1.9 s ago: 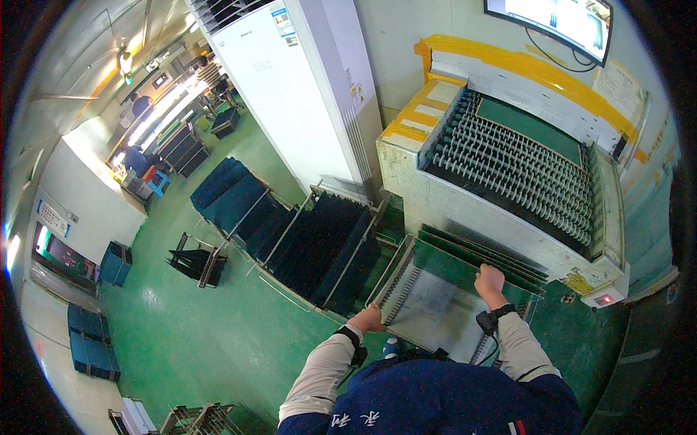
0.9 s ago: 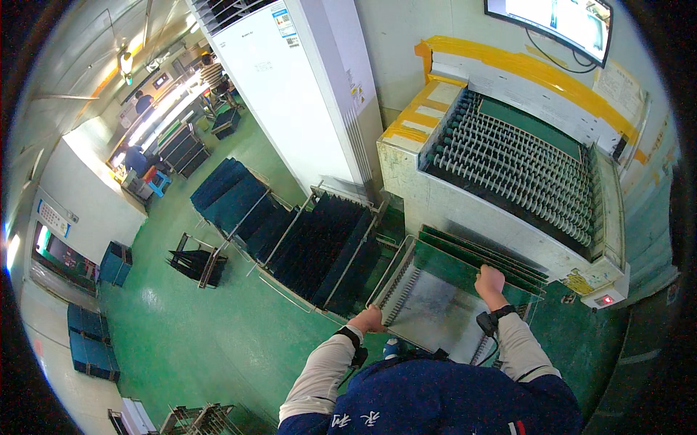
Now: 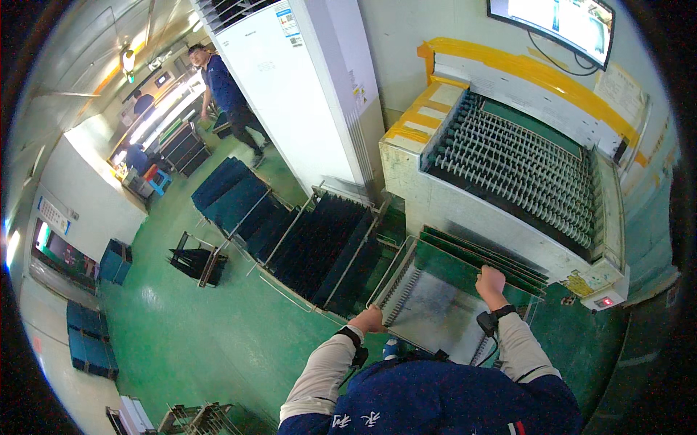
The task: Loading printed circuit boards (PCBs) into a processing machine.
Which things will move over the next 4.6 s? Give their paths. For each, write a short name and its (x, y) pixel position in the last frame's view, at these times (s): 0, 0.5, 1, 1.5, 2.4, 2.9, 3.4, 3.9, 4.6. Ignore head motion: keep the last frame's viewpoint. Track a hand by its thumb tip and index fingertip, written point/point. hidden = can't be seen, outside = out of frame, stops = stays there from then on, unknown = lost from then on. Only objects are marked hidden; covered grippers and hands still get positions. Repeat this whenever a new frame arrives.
green circuit board: (466, 277) (477, 268) (528, 179) (536, 171) (530, 156) stops
right hand: (480, 276)/(484, 276) (495, 265)/(500, 264) (560, 230)/(558, 221) (538, 201)/(538, 201) (532, 184)/(526, 188) (528, 194)/(532, 185) (523, 192)/(527, 183) (480, 268)/(481, 252) (479, 272)/(479, 255)

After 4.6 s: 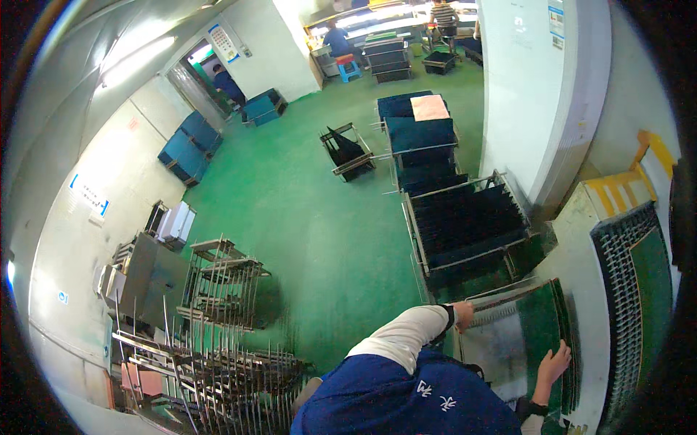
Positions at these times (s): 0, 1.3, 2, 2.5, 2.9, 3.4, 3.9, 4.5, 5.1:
green circuit board: (541, 340) (543, 344) (601, 328) (616, 324) (622, 326) (633, 322) (643, 322) (649, 320) (658, 299)
right hand: (550, 355)/(564, 342) (544, 359)/(548, 362) (612, 374)/(615, 371) (597, 384)/(593, 384) (589, 373)/(586, 372) (596, 363)/(591, 364) (604, 353)/(599, 354) (605, 351)/(600, 350) (565, 350)/(571, 347)

